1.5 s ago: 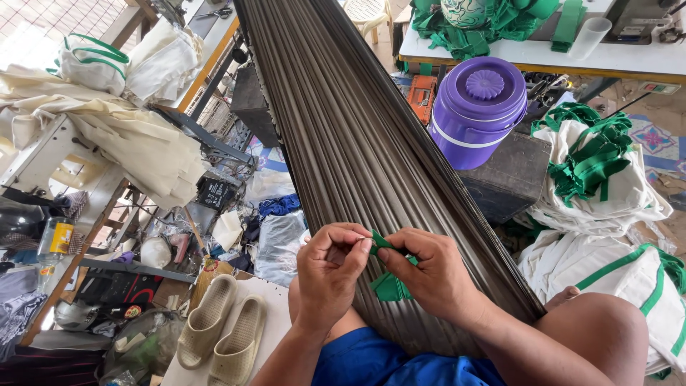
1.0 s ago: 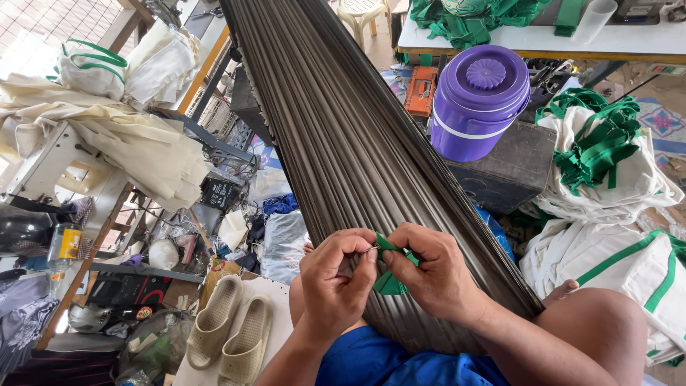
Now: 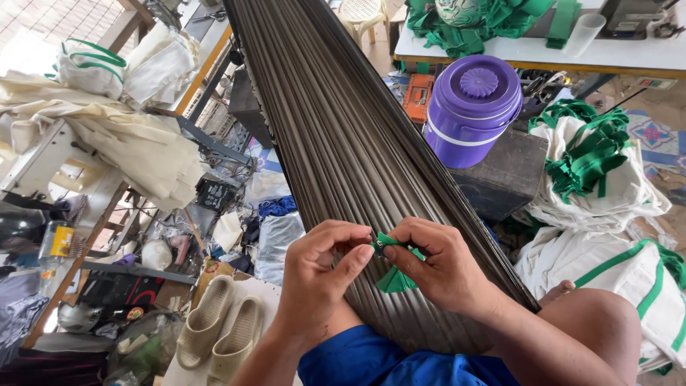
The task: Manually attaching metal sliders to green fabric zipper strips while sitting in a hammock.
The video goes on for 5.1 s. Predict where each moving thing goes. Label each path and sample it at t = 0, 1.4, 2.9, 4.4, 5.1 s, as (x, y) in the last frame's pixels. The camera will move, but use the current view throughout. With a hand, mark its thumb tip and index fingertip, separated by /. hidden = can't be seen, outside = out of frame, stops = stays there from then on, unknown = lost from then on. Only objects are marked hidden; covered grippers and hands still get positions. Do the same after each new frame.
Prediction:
green fabric zipper strip: (394, 272) (404, 273) (401, 279) (393, 284) (398, 293)
small metal zipper slider: (376, 243) (389, 243) hidden hidden (389, 259)
left hand: (370, 249)/(371, 238) (383, 247)/(386, 243) (377, 242)/(374, 254) (381, 248)/(371, 253) (379, 257)/(384, 261)
right hand: (385, 248)/(388, 255) (399, 246)/(391, 244) (390, 247)/(399, 256) (388, 249)/(392, 261) (394, 259)/(406, 273)

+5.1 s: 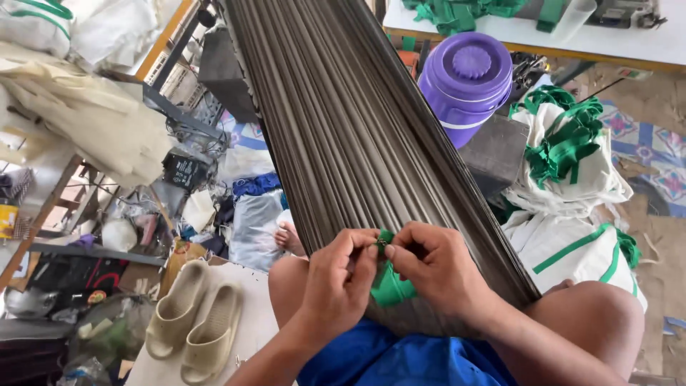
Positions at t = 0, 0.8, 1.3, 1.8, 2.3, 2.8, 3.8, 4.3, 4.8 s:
green fabric zipper strip: (391, 281) (314, 324) (365, 326) (377, 317) (359, 328) (368, 327) (363, 315) (375, 315) (415, 307)
small metal zipper slider: (382, 246) hidden hidden (370, 375) (341, 375) hidden hidden (393, 294) (426, 305)
left hand: (373, 245)/(377, 248) (308, 320)/(313, 337) outside outside/(370, 377) (338, 381)/outside (337, 373)/outside (340, 278)/(344, 275) (383, 285)/(380, 291) (426, 291)/(409, 299)
right hand: (386, 245)/(398, 260) (313, 324)/(329, 323) outside (376, 378)/(386, 380) (347, 376)/(358, 378) (352, 369)/(365, 375) (353, 281)/(356, 296) (408, 300)/(405, 299) (434, 297)/(446, 307)

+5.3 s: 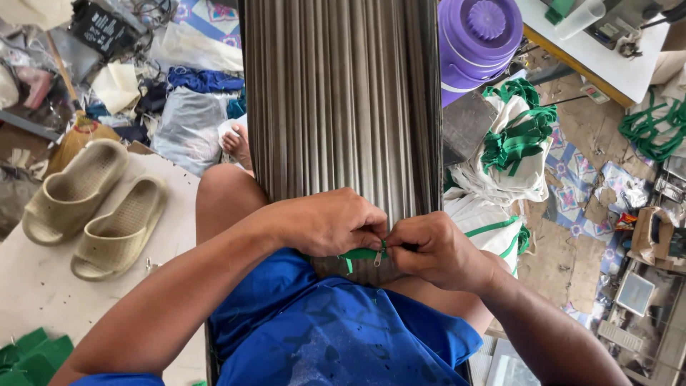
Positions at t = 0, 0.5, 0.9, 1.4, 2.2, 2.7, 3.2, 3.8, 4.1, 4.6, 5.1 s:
green fabric zipper strip: (360, 255) (319, 219) (335, 219) (325, 222) (337, 218) (359, 216) (435, 225) (420, 293) (409, 312) (377, 300) (377, 301)
small metal zipper slider: (378, 257) hidden hidden hidden hidden hidden (427, 227) (429, 286) (428, 312) (392, 303) (391, 304)
left hand: (387, 243)/(371, 247) (393, 226)/(376, 224) (425, 213)/(419, 223) (397, 220)/(398, 227) (411, 224)/(406, 236) (453, 241)/(438, 255) (419, 236)/(401, 254) (412, 291)/(408, 280) (404, 306)/(393, 312) (370, 300)/(358, 305) (370, 303)/(360, 309)
right hand: (391, 249)/(396, 259) (400, 213)/(398, 221) (437, 207)/(438, 211) (416, 217)/(418, 220) (427, 235)/(426, 242) (461, 235)/(481, 255) (467, 219)/(449, 218) (445, 287)/(449, 300) (433, 317)/(449, 324) (403, 318)/(414, 325) (399, 305)/(400, 317)

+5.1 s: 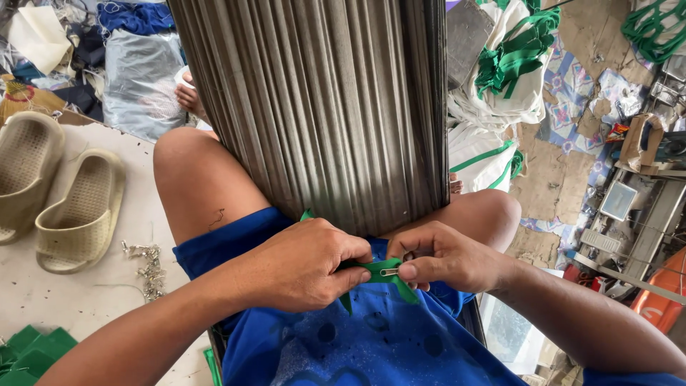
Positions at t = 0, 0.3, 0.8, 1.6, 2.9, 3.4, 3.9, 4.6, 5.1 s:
green fabric zipper strip: (375, 271) (316, 242) (248, 295) (363, 312) (301, 232) (276, 226) (268, 222) (316, 214) (321, 264)
small metal zipper slider: (390, 272) hidden hidden (387, 316) hidden (372, 266) (383, 239) hidden hidden
left hand: (367, 276)/(357, 283) (374, 313)/(356, 312) (349, 376)/outside (354, 322)/(342, 319) (218, 233)/(213, 220) (369, 273)/(364, 268) (364, 264)/(356, 247) (387, 307)/(374, 299) (404, 355)/(372, 352)
right hand: (399, 272)/(401, 281) (392, 312)/(402, 315) outside (405, 342)/(393, 321) (429, 248)/(412, 246) (377, 285)/(381, 275) (379, 252)/(372, 221) (396, 309)/(405, 307) (393, 364)/(425, 354)

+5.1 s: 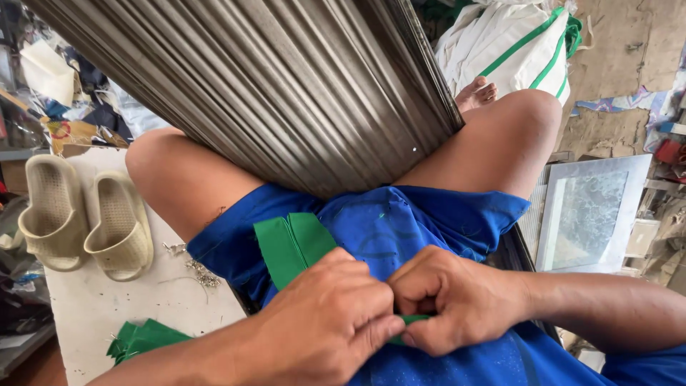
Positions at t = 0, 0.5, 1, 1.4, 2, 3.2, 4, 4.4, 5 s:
green fabric zipper strip: (298, 249) (300, 249) (319, 231) (318, 225) (307, 247) (301, 256) (289, 251) (286, 256) (335, 253)
small metal zipper slider: hidden hidden (399, 287) (393, 279) hidden hidden hidden hidden (351, 236)
left hand: (404, 329)/(371, 328) (394, 361)/(366, 359) (377, 292)/(362, 310) (375, 286)/(354, 306) (388, 359)/(350, 358) (389, 352)/(375, 354) (381, 304)/(360, 319) (384, 336)/(359, 334) (330, 256)/(338, 262)
right hand: (395, 338)/(431, 322) (403, 363)/(429, 354) (417, 276)/(406, 298) (422, 251)/(394, 287) (386, 360)/(406, 351) (392, 351)/(393, 355) (373, 329)/(385, 309) (384, 340)/(393, 327) (468, 241)/(475, 240)

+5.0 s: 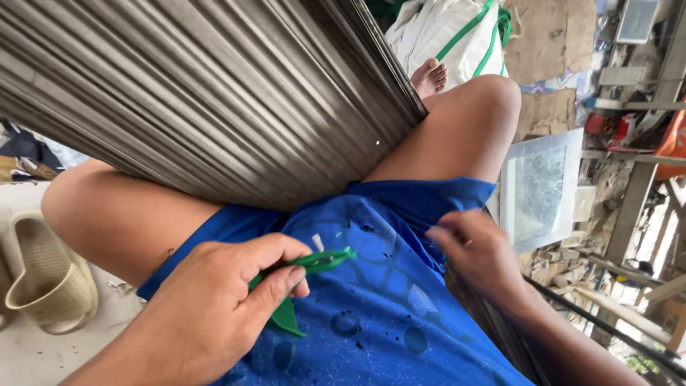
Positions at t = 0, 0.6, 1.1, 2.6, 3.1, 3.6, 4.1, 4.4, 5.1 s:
green fabric zipper strip: (305, 268) (209, 210) (334, 236) (277, 312) (324, 277) (350, 229) (270, 219) (235, 247) (169, 248)
small metal zipper slider: (319, 247) (336, 238) (354, 229) hidden (343, 265) (312, 224) (277, 179) hidden hidden
left hand: (299, 272)/(310, 277) (168, 197)/(178, 228) (332, 231)/(333, 242) (372, 378)/(326, 368) (324, 273)/(302, 295) (342, 233)/(346, 233) (244, 184)/(234, 166) (206, 231)/(193, 183) (43, 161)/(55, 212)
right hand: (438, 230)/(445, 229) (478, 249)/(478, 252) (425, 254)/(428, 258) (408, 190)/(406, 183) (406, 220)/(398, 205) (409, 258)/(373, 219) (288, 196)/(296, 177) (215, 212)/(218, 197) (113, 176)/(132, 187)

